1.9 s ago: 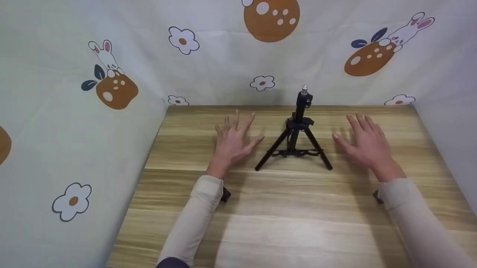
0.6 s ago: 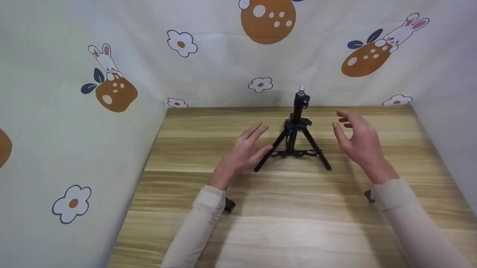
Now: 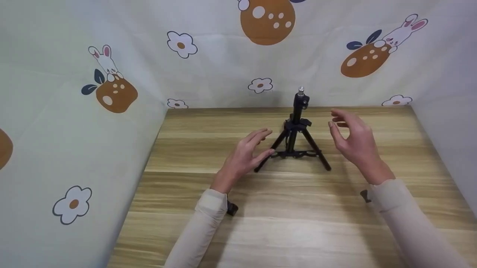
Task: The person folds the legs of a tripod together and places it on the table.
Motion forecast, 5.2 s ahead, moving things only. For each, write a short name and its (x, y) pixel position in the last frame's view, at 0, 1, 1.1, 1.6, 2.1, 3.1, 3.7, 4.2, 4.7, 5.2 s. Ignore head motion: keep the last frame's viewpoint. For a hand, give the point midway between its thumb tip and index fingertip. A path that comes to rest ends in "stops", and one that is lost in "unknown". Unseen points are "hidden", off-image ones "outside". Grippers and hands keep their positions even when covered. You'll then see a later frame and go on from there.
right hand: (328, 120) (315, 118) (313, 118) (309, 113) (303, 106) stops

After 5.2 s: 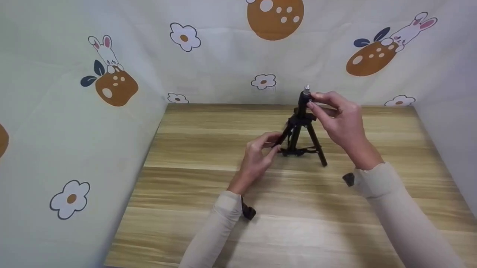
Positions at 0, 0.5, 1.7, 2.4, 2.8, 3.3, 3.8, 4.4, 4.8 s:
left hand: (280, 142) (280, 141) (283, 137) (284, 136) (284, 136) (285, 135) stops

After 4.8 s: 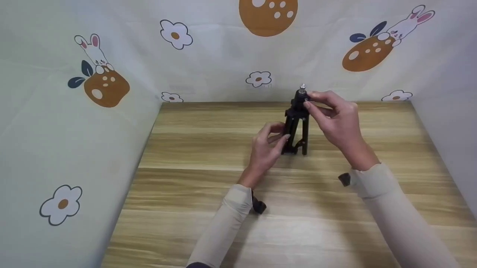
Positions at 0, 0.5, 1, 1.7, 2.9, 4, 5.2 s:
right hand: (304, 103) (304, 102) (312, 102) (304, 131) (299, 132) (297, 140) (300, 128)

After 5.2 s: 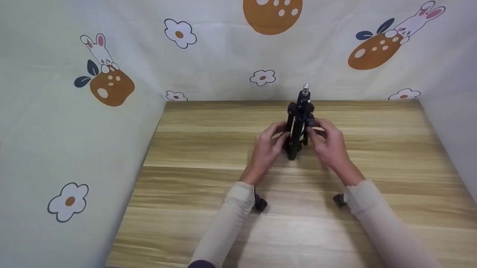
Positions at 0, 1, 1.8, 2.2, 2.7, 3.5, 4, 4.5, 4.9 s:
left hand: (286, 131) (293, 142) (293, 143) (293, 142) (292, 142) (292, 142) (283, 132) (292, 103) (302, 101)
right hand: (304, 127) (304, 128) (303, 130) (303, 130) (302, 131) (303, 133) (302, 138) (298, 148) (297, 151)

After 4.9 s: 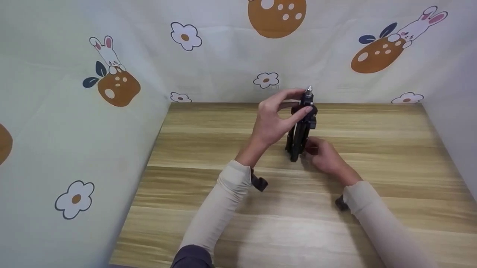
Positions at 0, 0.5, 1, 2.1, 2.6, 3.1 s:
black folding tripod: (301, 127) (301, 128) (299, 128) (287, 135) (286, 144) (286, 149)
left hand: (305, 103) (304, 103) (296, 102) (249, 120) (243, 137) (243, 149)
right hand: (300, 153) (299, 152) (302, 151) (315, 148) stops

